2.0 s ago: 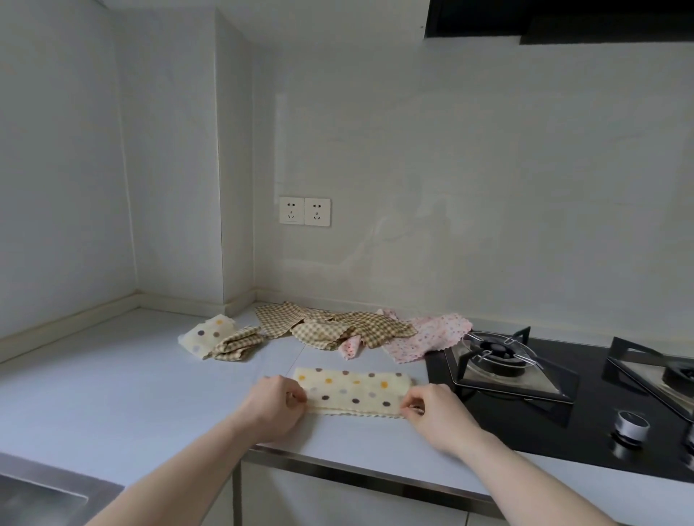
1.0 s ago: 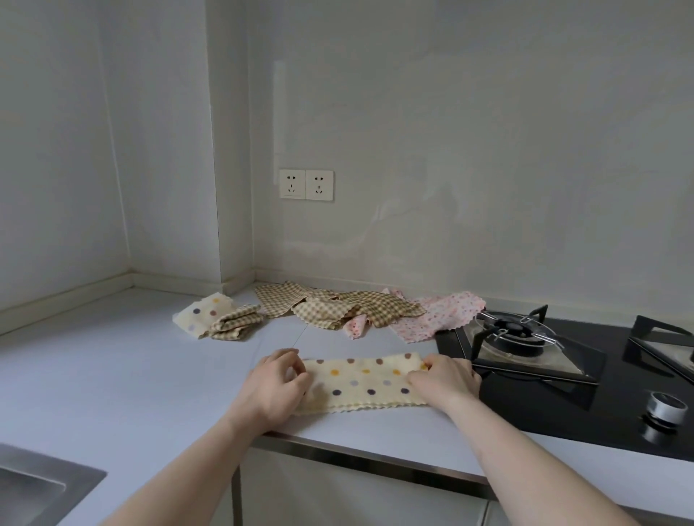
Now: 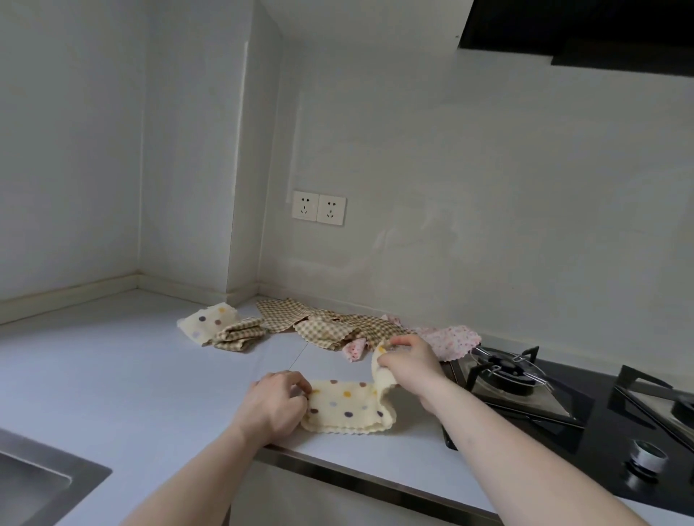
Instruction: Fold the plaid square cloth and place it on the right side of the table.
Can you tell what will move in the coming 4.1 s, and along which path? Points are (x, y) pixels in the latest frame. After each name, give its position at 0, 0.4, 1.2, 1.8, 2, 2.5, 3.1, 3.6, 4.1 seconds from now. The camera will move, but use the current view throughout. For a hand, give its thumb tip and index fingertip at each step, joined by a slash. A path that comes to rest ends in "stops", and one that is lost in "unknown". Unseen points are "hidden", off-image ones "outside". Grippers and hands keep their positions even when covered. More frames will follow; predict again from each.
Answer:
cream polka-dot cloth: (358, 403) (331, 406) (337, 403) (332, 418) (329, 421) (326, 414) (334, 396) stops
left hand: (300, 398)/(313, 391) (297, 391)/(307, 375) (317, 401)/(308, 368) (317, 395)/(312, 371) (308, 401)/(313, 393) (310, 390)/(307, 396) (308, 387)/(314, 388) (310, 379)/(305, 387) (318, 387)/(303, 382)
right hand: (384, 361)/(388, 343) (323, 381)/(332, 357) (348, 385)/(354, 388) (346, 404)/(346, 399) (342, 410)/(344, 389) (348, 402)/(351, 384) (366, 394)/(358, 388) (345, 399)/(343, 404) (347, 396)/(358, 377)

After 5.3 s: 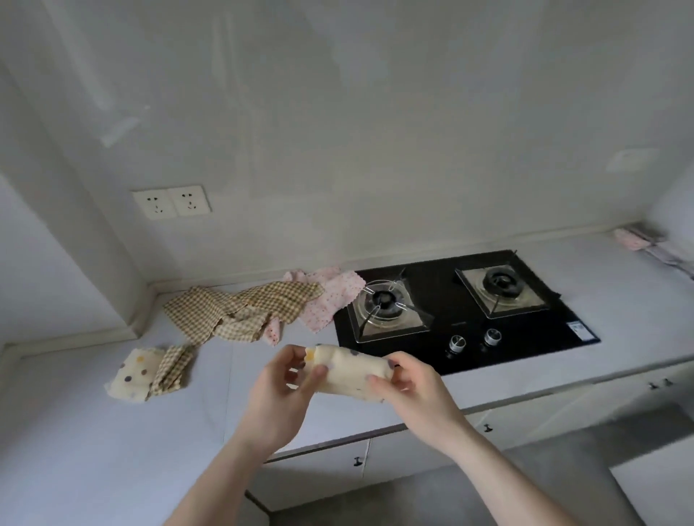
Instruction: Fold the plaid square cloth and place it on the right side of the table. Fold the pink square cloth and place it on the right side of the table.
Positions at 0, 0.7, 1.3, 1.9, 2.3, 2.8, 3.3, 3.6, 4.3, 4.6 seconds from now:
cream polka-dot cloth: (347, 372) outside outside outside outside outside outside hidden hidden hidden
left hand: (323, 363)/(315, 366) (644, 310)/(636, 314) outside/(690, 272) (693, 252)/(688, 251) outside/(691, 250) outside outside/(693, 272) (658, 301)/(653, 297) (599, 481)/(593, 466) (476, 486)/(464, 469)
right hand: (367, 379)/(370, 375) outside outside outside outside outside outside (651, 267)/(643, 265) (590, 371)/(564, 360) (479, 380)/(455, 368)

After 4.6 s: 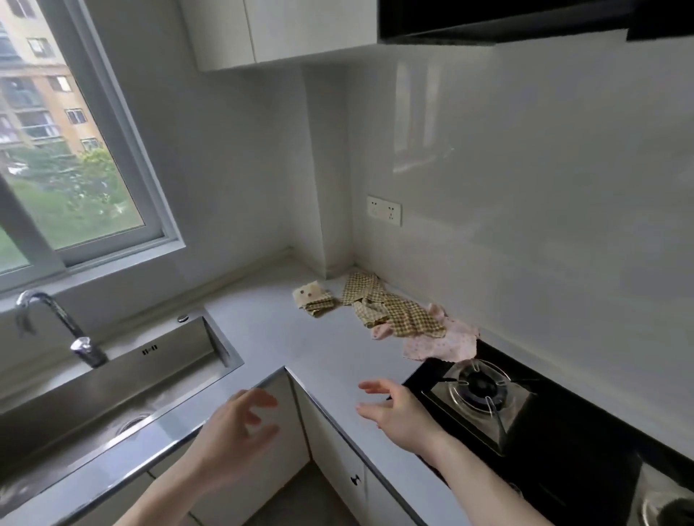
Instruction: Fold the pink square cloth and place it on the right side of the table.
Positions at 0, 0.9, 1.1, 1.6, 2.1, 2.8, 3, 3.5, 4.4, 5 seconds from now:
brown plaid cloth: (321, 305) (321, 305) (321, 305) (332, 298) (328, 312) (292, 339) (309, 341) (330, 350) (339, 347) (349, 353)
left hand: (277, 427)/(280, 408) (284, 312)/(287, 303) (284, 309)/(290, 299) (310, 312)/(315, 302) (299, 327)/(303, 316) (264, 328)/(260, 333) (261, 333)/(260, 337) (260, 351)/(266, 332) (297, 317)/(278, 323) (287, 351)/(283, 355)
right hand: (357, 403)/(357, 384) (334, 327)/(340, 318) (328, 327)/(333, 318) (323, 346)/(333, 337) (319, 352)/(329, 343) (276, 348)/(295, 343) (274, 353)/(282, 355) (283, 341)/(282, 343) (321, 360)/(316, 356) (333, 388)/(333, 388)

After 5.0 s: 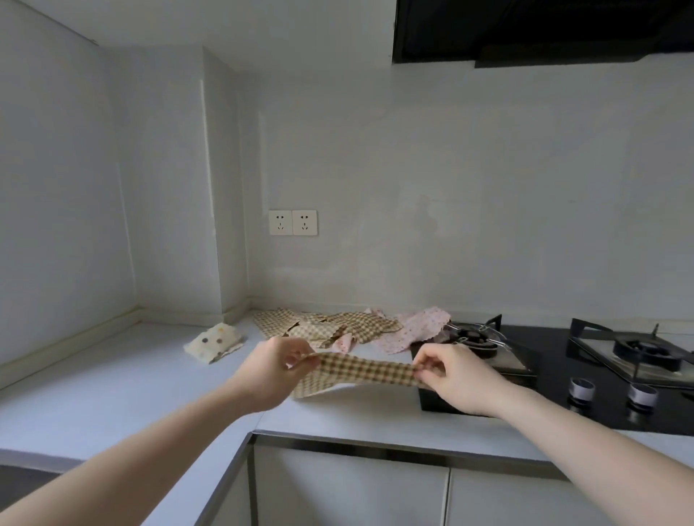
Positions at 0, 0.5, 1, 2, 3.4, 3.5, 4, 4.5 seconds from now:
brown plaid cloth: (356, 371) (360, 419) (357, 419) (353, 412) (320, 418) (320, 419) (318, 416) (305, 416)
left hand: (319, 360)/(312, 372) (309, 399)/(298, 409) (300, 404)/(302, 391) (294, 414)/(301, 405) (294, 420)/(288, 400) (294, 421)/(287, 397) (298, 415)/(281, 381) (283, 402)/(288, 398)
right hand: (417, 375)/(416, 377) (410, 389)/(407, 386) (396, 386)/(393, 377) (399, 394)/(401, 395) (324, 394)/(342, 389) (323, 400)/(338, 397) (331, 403)/(330, 381) (319, 389)/(312, 376)

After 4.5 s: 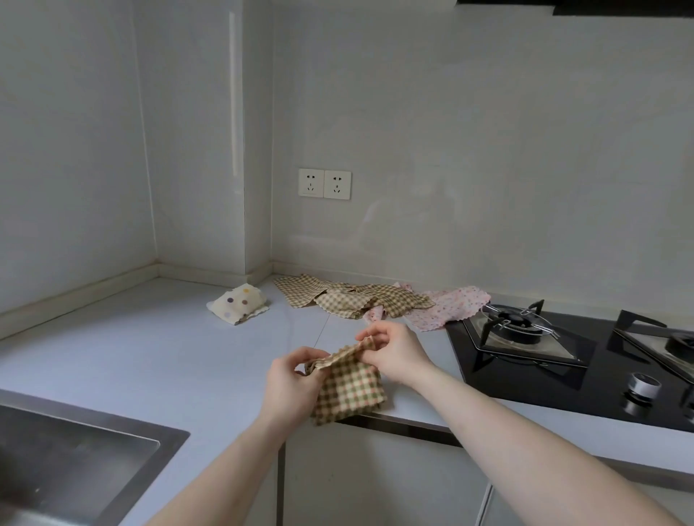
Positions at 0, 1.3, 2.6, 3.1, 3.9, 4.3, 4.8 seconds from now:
brown plaid cloth: (346, 383) (349, 379) (356, 289) (591, 172) outside outside outside
left hand: (324, 366)/(331, 363) (322, 372)/(322, 368) (333, 280)/(327, 290) (537, 166)/(538, 177) outside outside outside
right hand: (362, 356)/(356, 341) (360, 381)/(371, 371) (383, 303)/(384, 303) (631, 167)/(627, 178) outside outside outside

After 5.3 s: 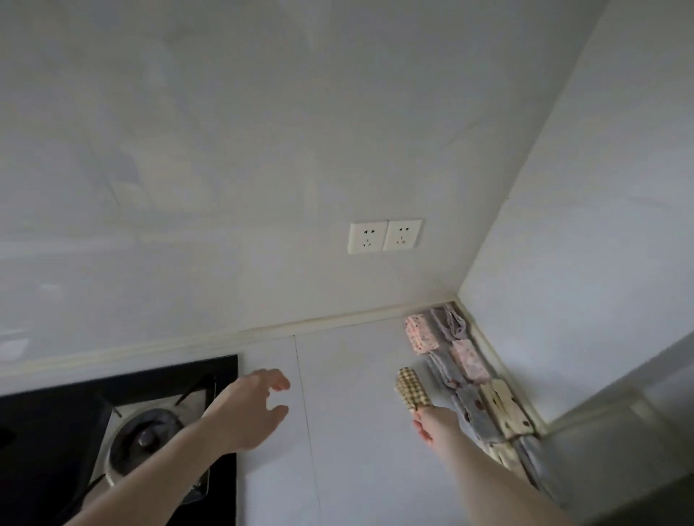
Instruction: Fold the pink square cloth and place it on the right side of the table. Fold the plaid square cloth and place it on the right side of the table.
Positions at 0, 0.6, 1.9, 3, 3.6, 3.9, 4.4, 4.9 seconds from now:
brown plaid cloth: (413, 392) (403, 339) hidden hidden hidden hidden hidden hidden
left hand: (287, 400)/(293, 380) (303, 394)/(302, 379) unknown
right hand: (418, 420)/(416, 421) (413, 366)/(414, 364) outside outside outside unknown

